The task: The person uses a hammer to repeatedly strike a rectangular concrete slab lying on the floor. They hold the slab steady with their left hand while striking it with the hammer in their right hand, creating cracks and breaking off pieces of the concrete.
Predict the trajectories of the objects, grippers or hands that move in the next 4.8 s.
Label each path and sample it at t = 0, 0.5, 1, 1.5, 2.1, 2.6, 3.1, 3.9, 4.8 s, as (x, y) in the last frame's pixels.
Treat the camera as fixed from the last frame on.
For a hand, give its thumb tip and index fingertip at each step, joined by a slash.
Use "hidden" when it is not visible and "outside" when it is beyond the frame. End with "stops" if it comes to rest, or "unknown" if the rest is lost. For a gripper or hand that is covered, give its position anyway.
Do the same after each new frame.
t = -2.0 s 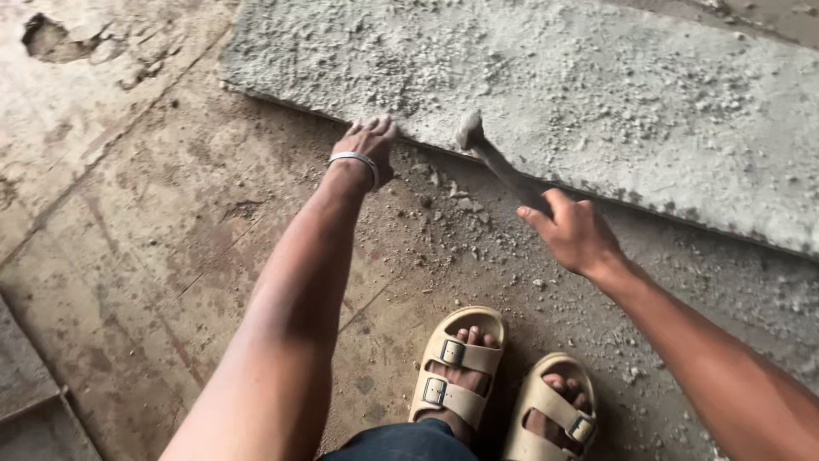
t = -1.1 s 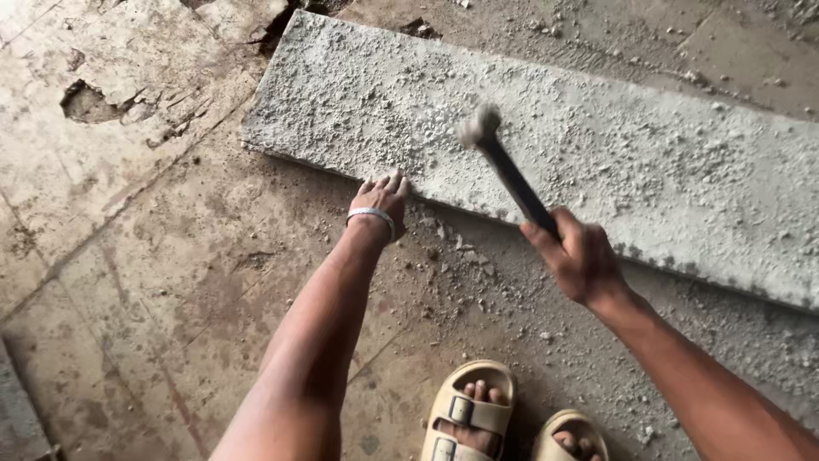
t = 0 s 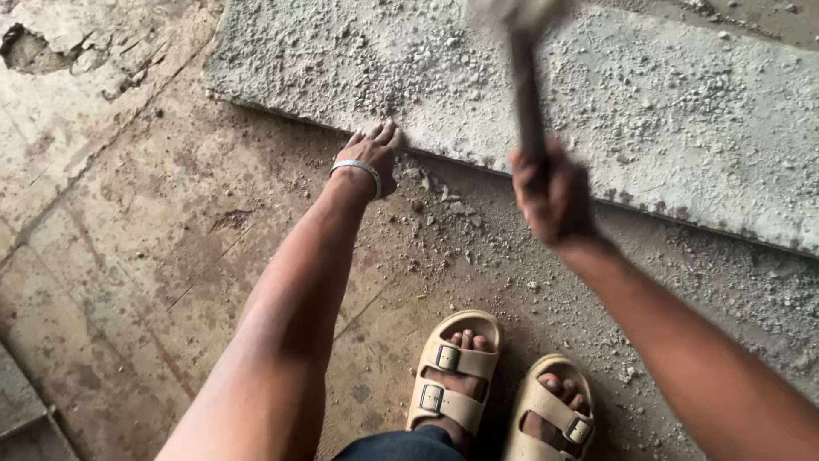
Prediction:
small sledgehammer with dark handle: (527, 83) (494, 114) (504, 175) (551, 60) (497, 150) (512, 169) (488, 205) (486, 185) (494, 185)
left hand: (381, 165)/(401, 120) (390, 165)/(395, 122) (382, 168)/(402, 119) (377, 163)/(391, 117) (384, 162)/(393, 115) (387, 160)/(404, 124) (381, 142)/(414, 129) (397, 140)/(394, 140) (397, 140)/(403, 141)
right hand: (522, 172)/(523, 181) (515, 173)/(523, 189) (510, 202)/(521, 213) (541, 138)/(542, 149) (519, 193)/(536, 209) (532, 206)/(542, 213) (544, 178)/(570, 181) (546, 151)/(574, 163) (542, 169)/(568, 182)

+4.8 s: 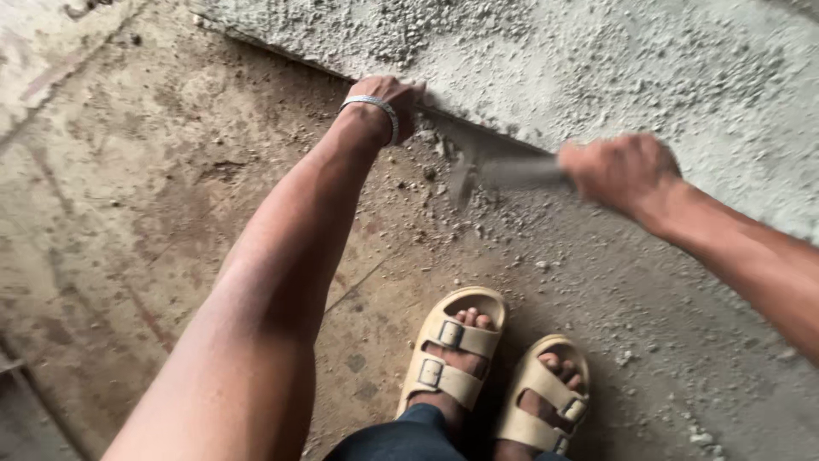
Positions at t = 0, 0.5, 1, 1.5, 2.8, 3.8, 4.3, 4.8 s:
small sledgehammer with dark handle: (509, 173) (497, 203) (512, 206) (524, 201) (520, 182) (628, 176) (590, 217) (734, 137)
left hand: (403, 112)/(410, 113) (416, 115)/(404, 120) (418, 115)/(409, 114) (430, 128)/(428, 104) (424, 137)/(447, 103) (493, 153)/(521, 105) (486, 146)/(527, 111) (496, 144)/(525, 104)
right hand: (565, 160)/(592, 177) (559, 168)/(577, 182) (579, 162)/(599, 176) (593, 180)/(613, 190) (553, 219)/(566, 225) (621, 234)/(635, 256) (591, 264)/(601, 279) (662, 197)/(659, 222)

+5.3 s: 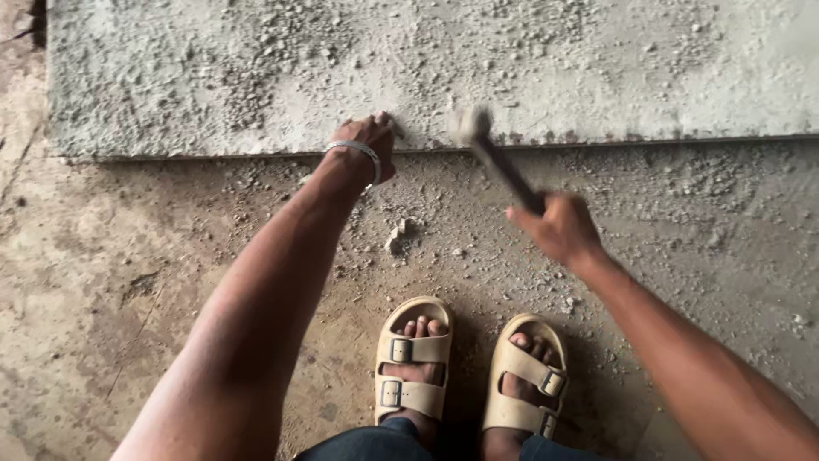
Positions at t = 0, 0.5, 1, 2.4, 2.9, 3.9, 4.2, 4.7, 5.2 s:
small sledgehammer with dark handle: (502, 164) (498, 205) (532, 114) (611, 102) (568, 133) (541, 172) (580, 123) (539, 206) (568, 141)
left hand: (382, 161)/(384, 122) (383, 163)/(394, 114) (375, 158)/(390, 123) (410, 169)/(410, 129) (419, 176)/(441, 130) (430, 172)/(438, 127) (425, 174)/(441, 131) (430, 178)/(442, 132) (412, 178)/(445, 137)
right hand: (512, 213)/(527, 221) (516, 242)/(531, 250) (509, 176)/(519, 196) (561, 171)/(562, 165) (565, 190)/(571, 209) (543, 204)/(553, 214) (571, 170)/(570, 191) (539, 229)/(553, 249) (549, 184)/(557, 190)

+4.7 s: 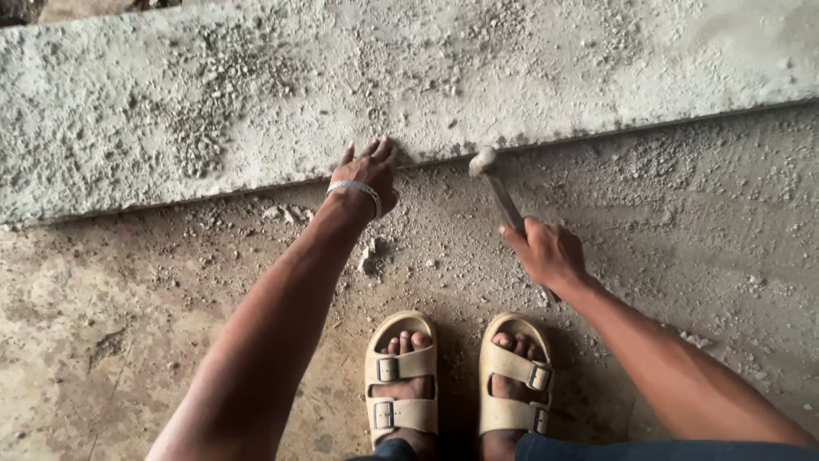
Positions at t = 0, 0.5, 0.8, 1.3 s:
small sledgehammer with dark handle: (503, 201) (521, 134) (490, 199) (478, 184)
left hand: (392, 186)/(398, 139) (374, 189)/(401, 144) (364, 190)/(394, 144) (367, 190)/(391, 144)
right hand: (506, 224)/(522, 240) (507, 180)/(517, 184) (495, 225)/(516, 241) (489, 219)/(510, 234)

